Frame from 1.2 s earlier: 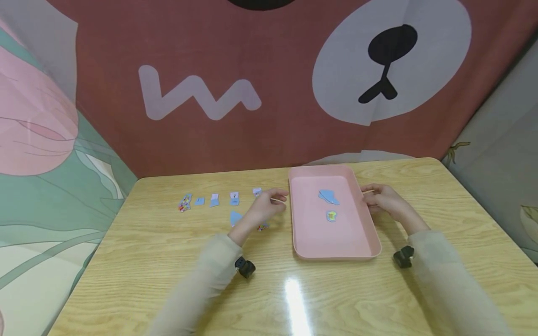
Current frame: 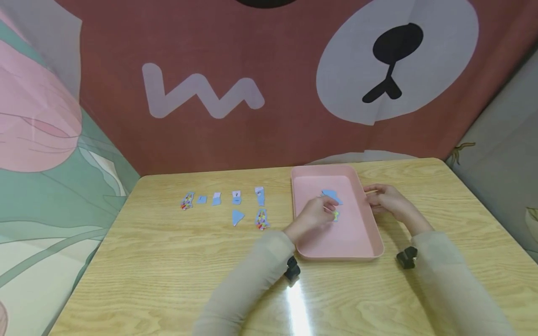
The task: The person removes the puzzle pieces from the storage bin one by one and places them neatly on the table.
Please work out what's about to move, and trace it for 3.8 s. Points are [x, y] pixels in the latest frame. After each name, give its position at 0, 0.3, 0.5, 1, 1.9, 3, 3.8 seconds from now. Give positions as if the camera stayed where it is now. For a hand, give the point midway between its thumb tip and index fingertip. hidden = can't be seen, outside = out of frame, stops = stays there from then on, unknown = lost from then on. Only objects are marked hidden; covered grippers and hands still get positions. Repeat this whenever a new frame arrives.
yellow-green puzzle piece: [335, 216] [335, 216] [335, 216] [334, 216] [334, 220] [284, 195] [233, 198]
left hand: [339, 212] [340, 214] [340, 214] [338, 216] [336, 219] [286, 194] [232, 197]

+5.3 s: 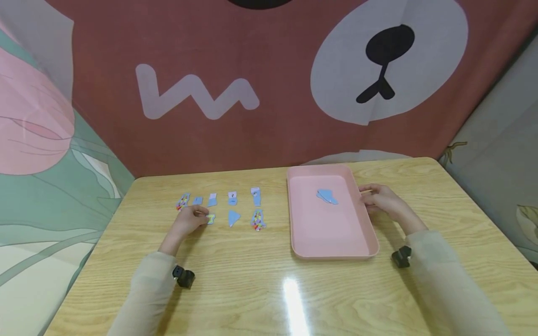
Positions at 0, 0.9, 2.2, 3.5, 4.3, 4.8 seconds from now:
left hand: [210, 217] [259, 192] [328, 181] [327, 197] [328, 201] [330, 203]

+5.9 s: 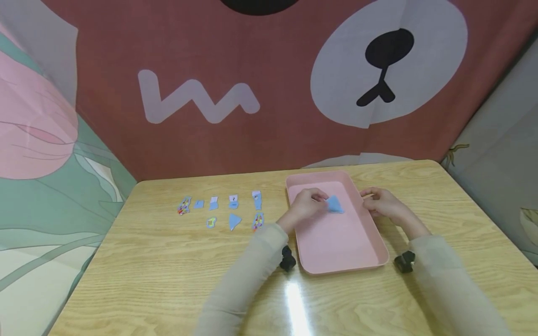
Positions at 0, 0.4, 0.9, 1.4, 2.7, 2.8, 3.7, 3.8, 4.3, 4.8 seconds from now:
triangular blue puzzle piece: [334, 203] [317, 192] [290, 190] [257, 198] [197, 217] stops
left hand: [331, 203] [314, 194] [289, 187] [256, 194] [195, 210] [195, 211] [197, 217] [197, 216] [218, 202] [267, 184]

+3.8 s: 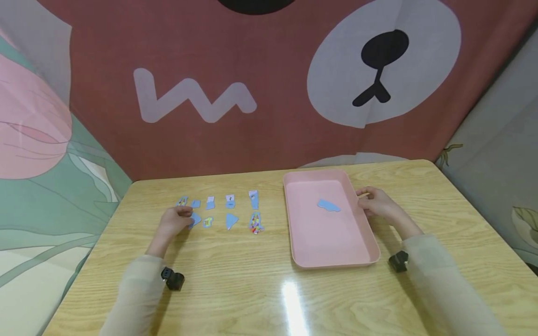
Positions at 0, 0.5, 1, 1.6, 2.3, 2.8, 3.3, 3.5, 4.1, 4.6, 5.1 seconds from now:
left hand: [194, 216] [215, 202] [263, 184] [307, 172] [330, 177] [332, 189] [330, 197] [328, 201] [328, 206] stops

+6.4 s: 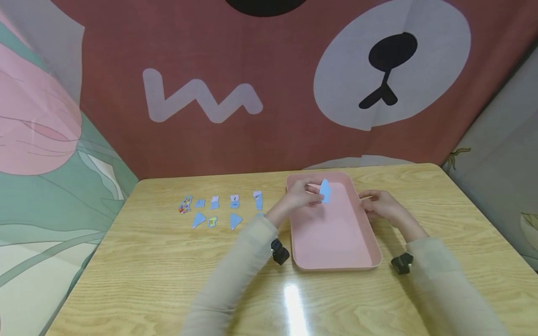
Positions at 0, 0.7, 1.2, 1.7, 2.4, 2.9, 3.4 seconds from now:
elongated blue puzzle piece: [325, 191] [291, 193] [258, 194] [222, 201] [185, 212] [180, 219] [182, 221]
left hand: [327, 190] [291, 193] [257, 193] [220, 200] [184, 212] [178, 220] [180, 222]

